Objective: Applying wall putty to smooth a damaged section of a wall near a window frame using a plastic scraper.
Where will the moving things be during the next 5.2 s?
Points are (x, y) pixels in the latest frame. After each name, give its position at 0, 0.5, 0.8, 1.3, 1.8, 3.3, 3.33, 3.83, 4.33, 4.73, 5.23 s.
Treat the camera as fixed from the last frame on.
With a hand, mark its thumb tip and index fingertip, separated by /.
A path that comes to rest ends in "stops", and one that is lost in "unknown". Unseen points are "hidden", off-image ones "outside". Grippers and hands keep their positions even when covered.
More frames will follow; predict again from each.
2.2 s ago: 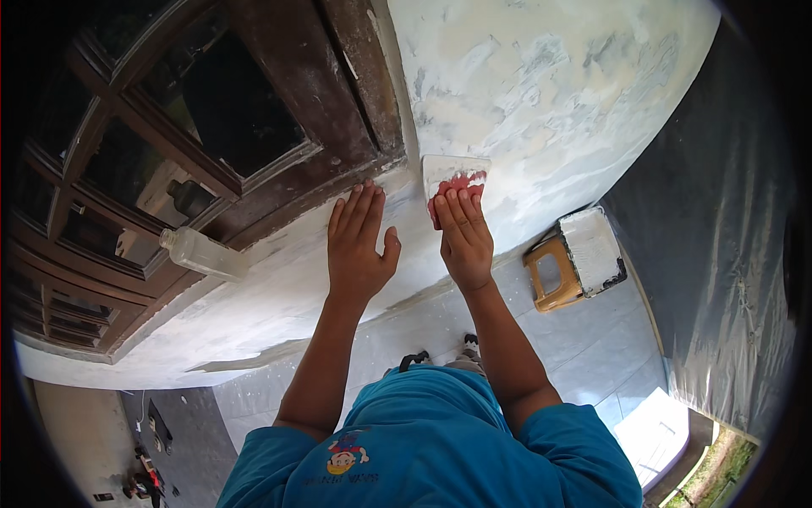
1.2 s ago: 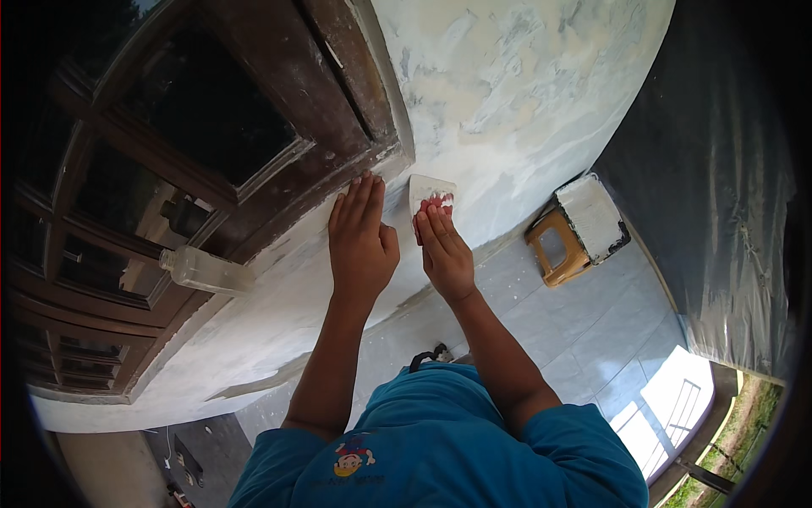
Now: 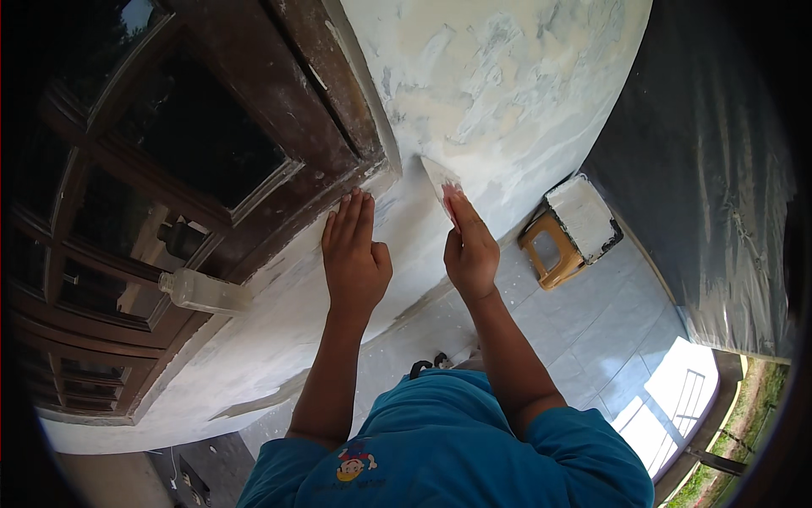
red plastic putty scraper: (441, 188) (458, 163) (426, 173) (431, 163) (432, 187) (465, 294) (465, 294) (465, 294) (465, 294) (465, 294) (460, 303)
right hand: (464, 221)/(457, 191) (467, 200)/(466, 169) (438, 205)/(424, 181) (443, 202)/(429, 177) (442, 213)/(426, 193) (540, 251)/(531, 249) (539, 250)/(530, 249) (524, 256)/(521, 249) (503, 298)/(501, 291) (485, 306)/(485, 297) (465, 304)/(459, 296)

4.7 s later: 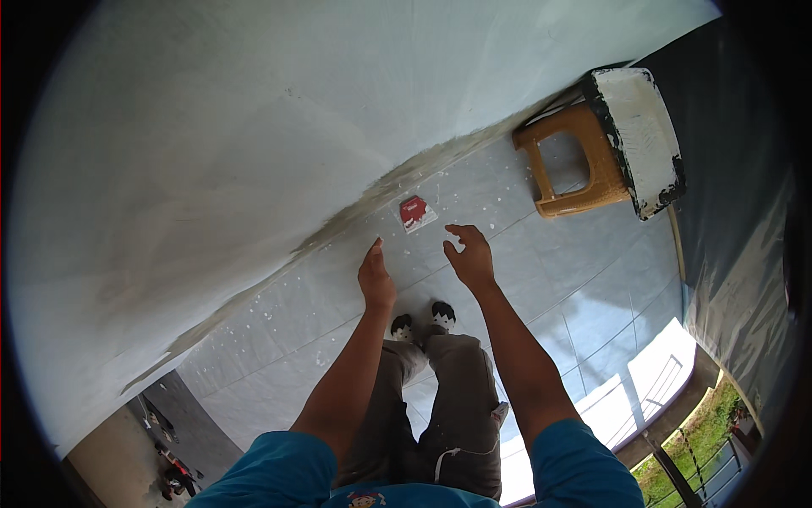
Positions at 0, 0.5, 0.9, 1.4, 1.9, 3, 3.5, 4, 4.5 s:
red plastic putty scraper: (415, 212) (411, 215) (422, 219) (475, 266) (626, 412) (759, 215) (729, 174) (675, 167) (613, 108)
left hand: (373, 249)/(379, 240) (380, 235)/(392, 235) (379, 245)/(390, 247) (371, 295)/(391, 291) (339, 373)/(421, 305) (675, 89)/(646, 111) (653, 75)/(647, 97) (630, 131)/(606, 148) (580, 140)/(571, 153)
right hand: (447, 244)/(448, 228) (418, 218)/(410, 205) (426, 213)/(423, 207) (489, 277)/(491, 272) (638, 420)/(635, 398) (763, 239)/(754, 223) (734, 184)/(723, 190) (676, 167)/(670, 166) (617, 113)/(614, 112)

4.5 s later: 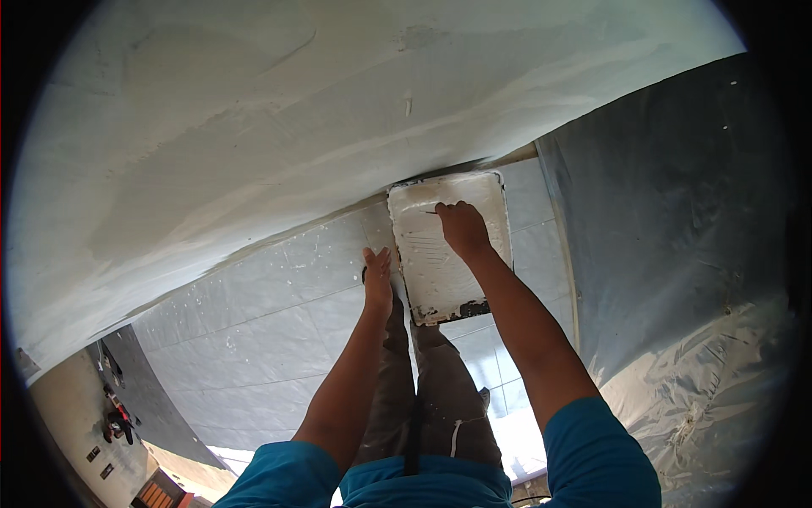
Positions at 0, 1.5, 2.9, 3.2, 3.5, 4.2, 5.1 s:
red plastic putty scraper: (435, 212) (428, 242) (442, 254) (442, 249) (446, 246) (450, 249) (456, 248)
right hand: (443, 216)/(444, 214) (436, 243)/(436, 243) (452, 258)/(451, 250) (454, 256)/(454, 246) (458, 252)/(457, 244) (459, 256)/(460, 246) (464, 255)/(466, 242)

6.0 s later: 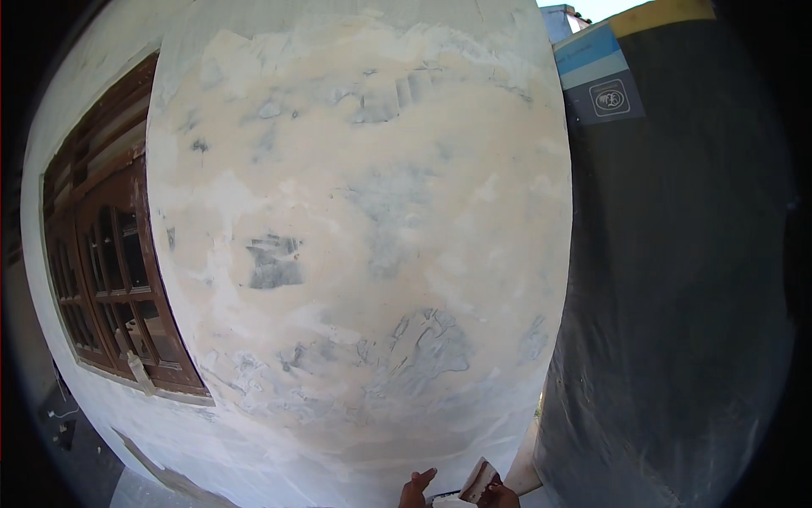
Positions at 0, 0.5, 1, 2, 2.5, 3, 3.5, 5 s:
red plastic putty scraper: (480, 483) (510, 260) (473, 17) (469, 26) (458, 48) (447, 54) (431, 75) (466, 80)
left hand: (421, 474)/(434, 470) (381, 226)/(397, 209) (430, 57)/(398, 103) (431, 29)/(401, 61) (379, 51)/(388, 42) (370, 48)/(381, 41) (367, 51)/(370, 51) (380, 48)/(383, 47)
right hand: (489, 488)/(494, 484) (529, 265)/(521, 247) (492, 18)/(486, 8) (495, 35)/(477, 26) (483, 59)/(461, 48) (479, 68)/(458, 57) (469, 88)/(451, 81) (504, 94)/(478, 79)

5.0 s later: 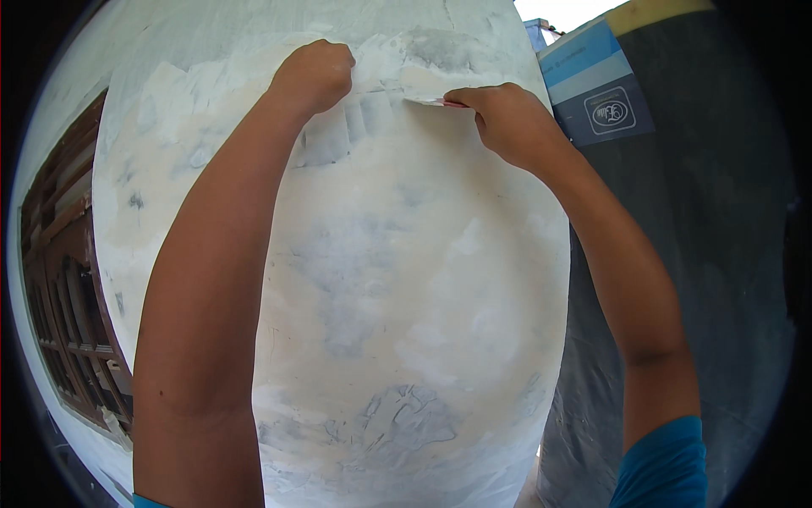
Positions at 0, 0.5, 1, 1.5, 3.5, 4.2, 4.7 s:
red plastic putty scraper: (438, 100) (523, 38) (505, 93) (492, 90) (504, 32) (487, 48) (501, 33)
right hand: (486, 114)/(453, 97) (544, 34)/(536, 28) (529, 99)/(514, 77) (521, 99)/(503, 77) (522, 50)/(499, 33) (518, 70)/(496, 50) (523, 53)/(505, 34)

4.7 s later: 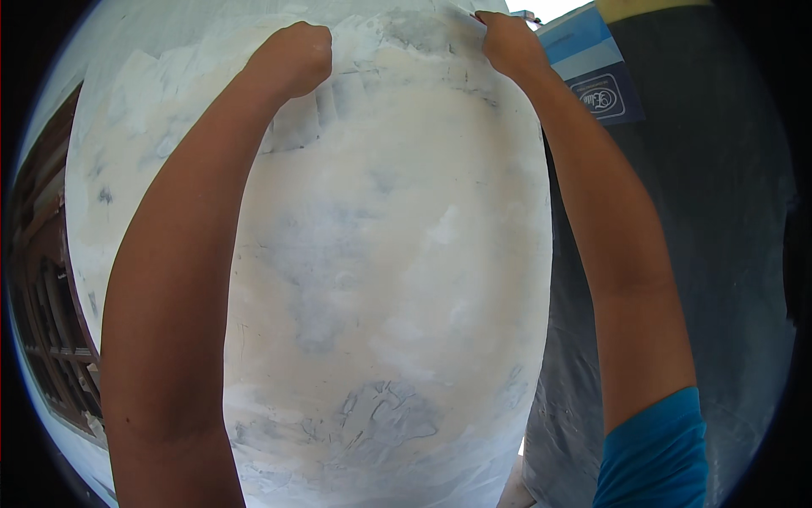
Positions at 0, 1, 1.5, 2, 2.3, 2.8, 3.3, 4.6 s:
red plastic putty scraper: (471, 15) (401, 11) (405, 2) outside (354, 39) (370, 4) hidden outside
left hand: (307, 54)/(314, 51) (268, 51)/(290, 41) (256, 52)/(282, 38) (266, 46)/(296, 31) (253, 54)/(274, 43) (263, 55)/(288, 40) (245, 61)/(282, 39) outside
right hand: (493, 36)/(475, 16) (436, 12)/(420, 4) (408, 2)/(398, 2) outside (389, 43)/(370, 33) (395, 17)/(372, 7) outside outside

